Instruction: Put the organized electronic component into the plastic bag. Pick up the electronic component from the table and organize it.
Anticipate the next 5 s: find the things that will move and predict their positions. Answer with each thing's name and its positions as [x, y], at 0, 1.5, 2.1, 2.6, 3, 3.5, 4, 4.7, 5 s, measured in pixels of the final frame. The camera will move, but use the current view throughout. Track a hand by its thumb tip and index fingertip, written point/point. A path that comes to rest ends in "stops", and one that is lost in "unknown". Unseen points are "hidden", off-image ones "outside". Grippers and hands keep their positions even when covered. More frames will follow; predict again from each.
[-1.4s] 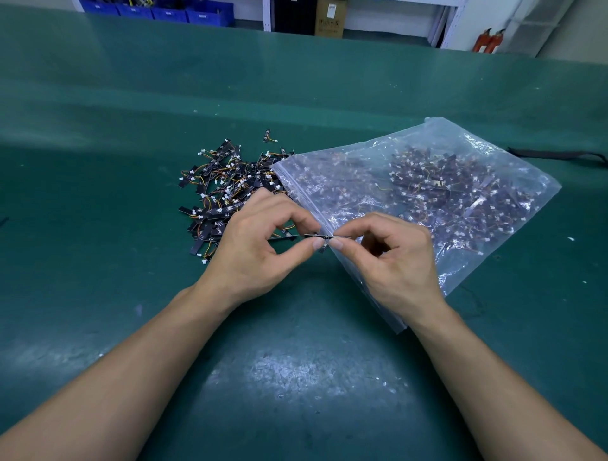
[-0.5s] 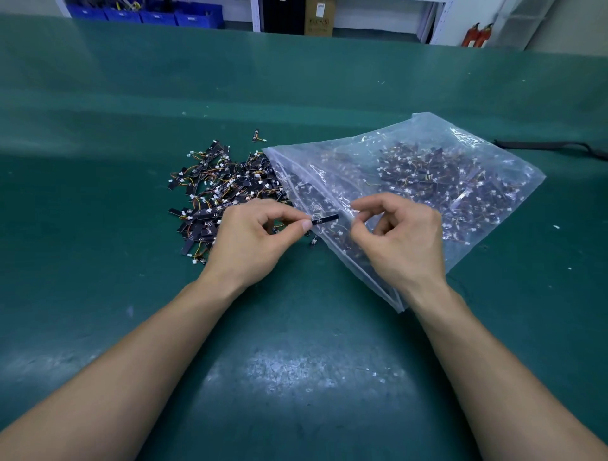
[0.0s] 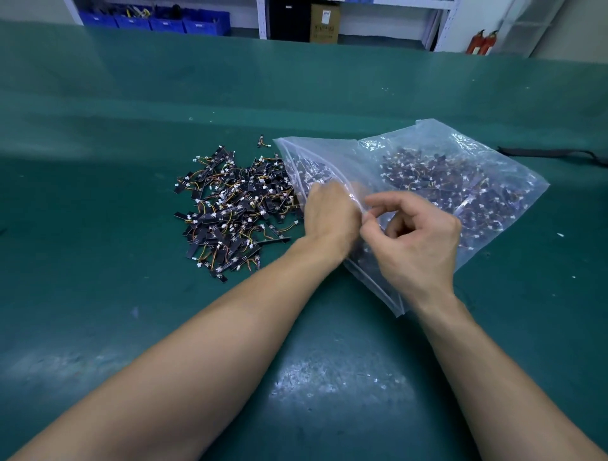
clear plastic zip bag of components: [414, 191] [404, 205] stops
small black wired component: hidden [314, 238] [323, 225] [320, 226] [319, 228] [320, 230] [318, 231] stops
left hand: [353, 202]/[358, 216] [314, 235]/[307, 225] [329, 248]/[319, 242] [307, 222]/[306, 225] [307, 227]/[308, 221] [308, 225]/[306, 221] [307, 226]/[305, 225] [311, 229]/[309, 225] [310, 233]/[310, 228]
right hand: [371, 215]/[366, 199] [325, 233]/[320, 246] [337, 219]/[333, 238] [331, 228]/[326, 226] [328, 231]/[326, 229] [327, 233]/[326, 226] [325, 235]/[326, 227] [326, 237]/[328, 231] [325, 237]/[324, 234]

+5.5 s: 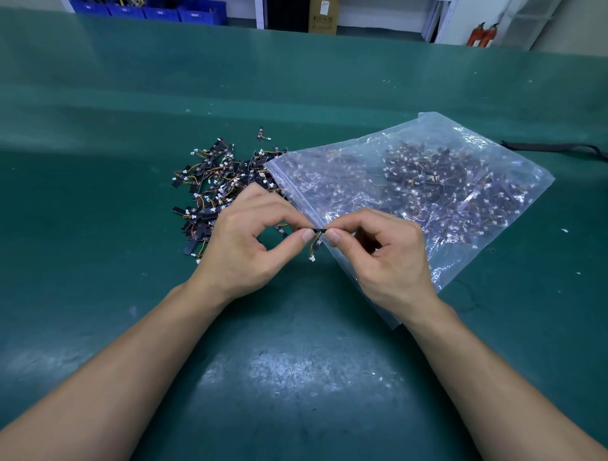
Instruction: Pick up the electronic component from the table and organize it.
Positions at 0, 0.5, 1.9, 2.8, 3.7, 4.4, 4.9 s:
left hand: [308, 229]/[308, 228] [305, 232]/[303, 234] [305, 234]/[301, 241] stops
right hand: [330, 232]/[330, 235] [328, 235]/[327, 237] [327, 236]/[323, 241] [324, 240]/[321, 238] [326, 236]/[323, 242] stops

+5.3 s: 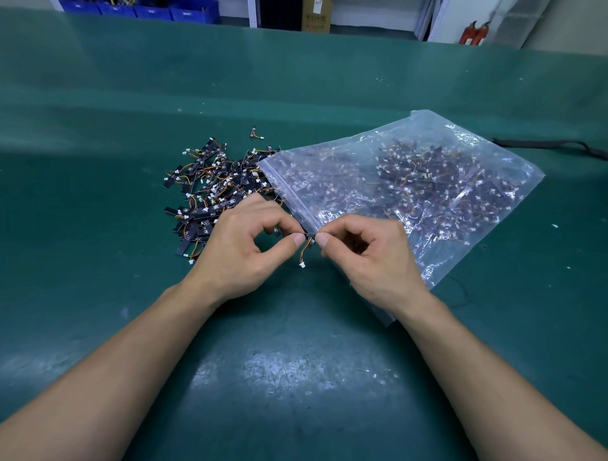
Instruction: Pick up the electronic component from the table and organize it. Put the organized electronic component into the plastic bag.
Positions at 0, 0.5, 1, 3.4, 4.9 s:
clear plastic zip bag of components: [401, 198] [401, 198] [401, 198] [414, 182] [402, 196]
left hand: [300, 236]/[296, 243] [301, 236]/[297, 243] [298, 233]/[294, 242] [342, 199]/[349, 207] [312, 220]/[308, 225]
right hand: [319, 236]/[315, 242] [320, 235]/[319, 244] [315, 236]/[312, 241] [360, 213]/[361, 192] [319, 227]/[319, 238]

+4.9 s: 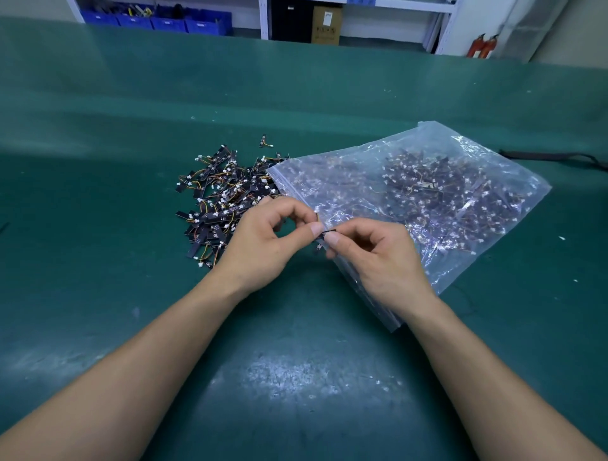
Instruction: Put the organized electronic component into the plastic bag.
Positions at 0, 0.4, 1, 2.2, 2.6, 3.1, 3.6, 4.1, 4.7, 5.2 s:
right hand: [326, 234]/[326, 244] [340, 226]/[340, 235] [331, 232]/[329, 241] [329, 235]/[327, 233] [332, 235]/[332, 230] [328, 239]/[329, 233] [327, 236]/[325, 236] [330, 236]/[328, 238] [335, 235]/[331, 242] [337, 231]/[332, 240]

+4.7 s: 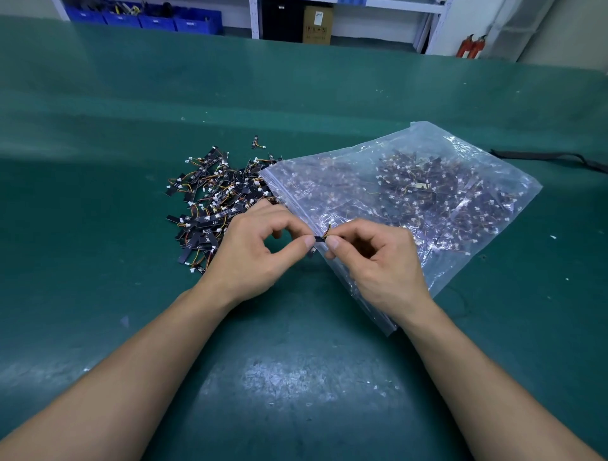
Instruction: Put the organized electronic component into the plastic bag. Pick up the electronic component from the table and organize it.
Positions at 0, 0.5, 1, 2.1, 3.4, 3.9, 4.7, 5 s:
clear plastic zip bag of components: [402, 207] [402, 207] [402, 207] [402, 207] [407, 200] [424, 195] [407, 205] [403, 209]
left hand: [312, 237]/[310, 243] [310, 235]/[308, 244] [312, 235]/[308, 238] [315, 233]/[311, 233] [301, 232]/[303, 234] [356, 211]/[359, 201] [289, 225]/[284, 225] [240, 239]/[251, 234]
right hand: [329, 238]/[326, 245] [332, 235]/[327, 244] [328, 237]/[323, 239] [329, 236]/[327, 231] [362, 224]/[355, 209] [377, 212]/[376, 190] [345, 241]/[335, 228] [329, 246]/[327, 243]

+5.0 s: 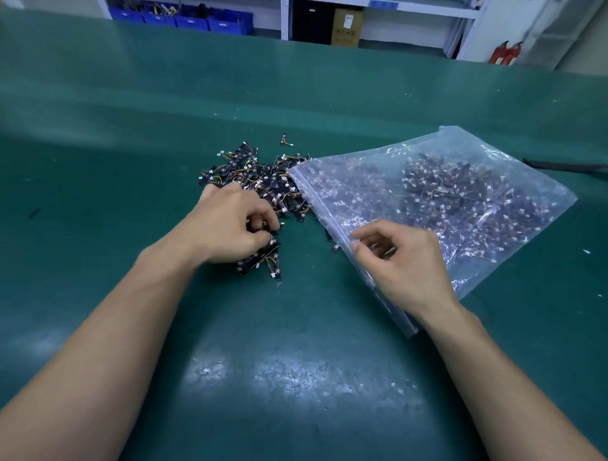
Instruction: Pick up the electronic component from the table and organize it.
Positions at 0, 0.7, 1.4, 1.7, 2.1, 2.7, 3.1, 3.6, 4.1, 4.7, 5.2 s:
small black wired component: hidden [301, 249] [330, 236] [335, 244] [339, 237] [339, 240] [337, 240] [340, 237] stops
left hand: [266, 230]/[277, 227] [298, 240]/[296, 239] [315, 230]/[317, 236] [332, 245]/[329, 242] [330, 234]/[323, 237] [331, 239]/[326, 237] [331, 238]/[326, 240] [327, 234]/[322, 238] stops
right hand: [354, 243]/[352, 240] [352, 244]/[347, 245] [345, 244]/[345, 238] [342, 246]/[339, 253] [344, 243]/[342, 242] [345, 240]/[342, 242] [343, 242]/[341, 244] [349, 240]/[346, 237] [349, 240]/[345, 239] stops

